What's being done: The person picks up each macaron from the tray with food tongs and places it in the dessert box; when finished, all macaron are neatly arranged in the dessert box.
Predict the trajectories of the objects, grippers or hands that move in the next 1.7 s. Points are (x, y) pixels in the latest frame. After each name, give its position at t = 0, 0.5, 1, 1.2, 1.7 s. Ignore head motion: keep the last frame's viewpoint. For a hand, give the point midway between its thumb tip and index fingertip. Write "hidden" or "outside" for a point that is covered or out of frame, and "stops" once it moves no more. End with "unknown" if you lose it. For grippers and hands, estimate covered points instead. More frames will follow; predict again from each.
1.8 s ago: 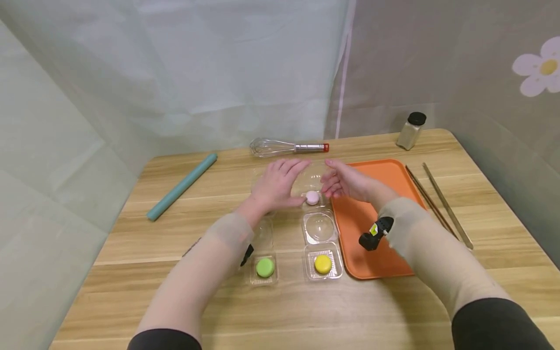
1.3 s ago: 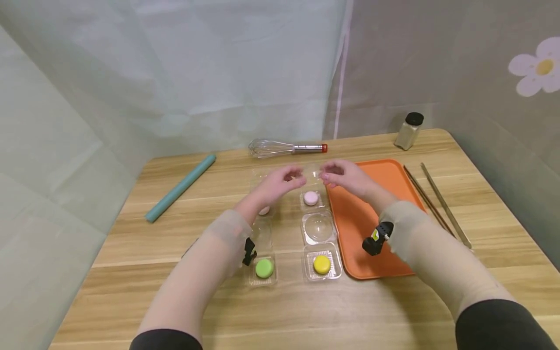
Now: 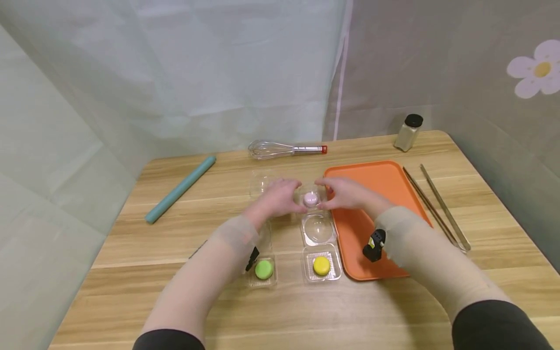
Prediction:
left hand: (295, 196) (294, 197) (294, 198) (292, 194) (247, 181)
right hand: (307, 194) (306, 195) (307, 195) (308, 193) (283, 178)

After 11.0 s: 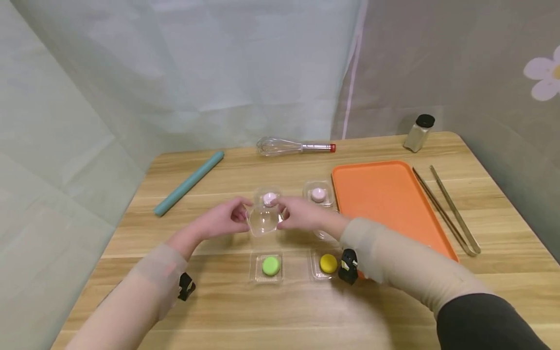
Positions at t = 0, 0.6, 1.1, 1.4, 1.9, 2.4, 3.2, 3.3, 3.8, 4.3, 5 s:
clear plastic box lid: (264, 219) (267, 210) (265, 211) (267, 211) (273, 214) (269, 206) (267, 224) (266, 229) (269, 255) (268, 265) (269, 268)
left hand: (241, 218) (252, 213) (249, 213) (250, 211) (257, 217) (253, 215) (249, 224) (249, 229) (250, 253) (250, 264) (252, 270)
right hand: (263, 216) (268, 208) (271, 206) (272, 206) (274, 207) (272, 210) (266, 227) (266, 232) (268, 254) (268, 264) (270, 273)

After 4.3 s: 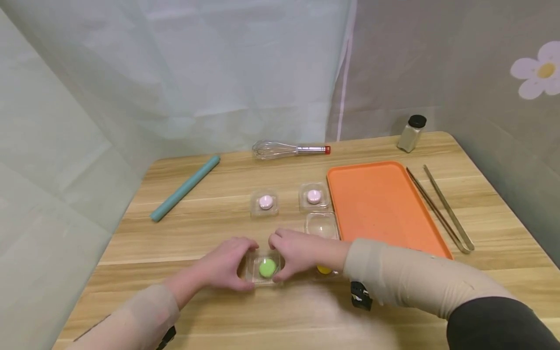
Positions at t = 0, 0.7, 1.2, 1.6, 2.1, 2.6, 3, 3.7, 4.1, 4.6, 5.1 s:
left hand: (247, 267) (248, 272) (245, 267) (245, 270) (246, 269) (245, 267) (252, 241) (288, 222) (294, 224) (300, 225) (300, 223)
right hand: (265, 266) (266, 275) (264, 269) (263, 272) (264, 270) (265, 253) (295, 227) (326, 224) stops

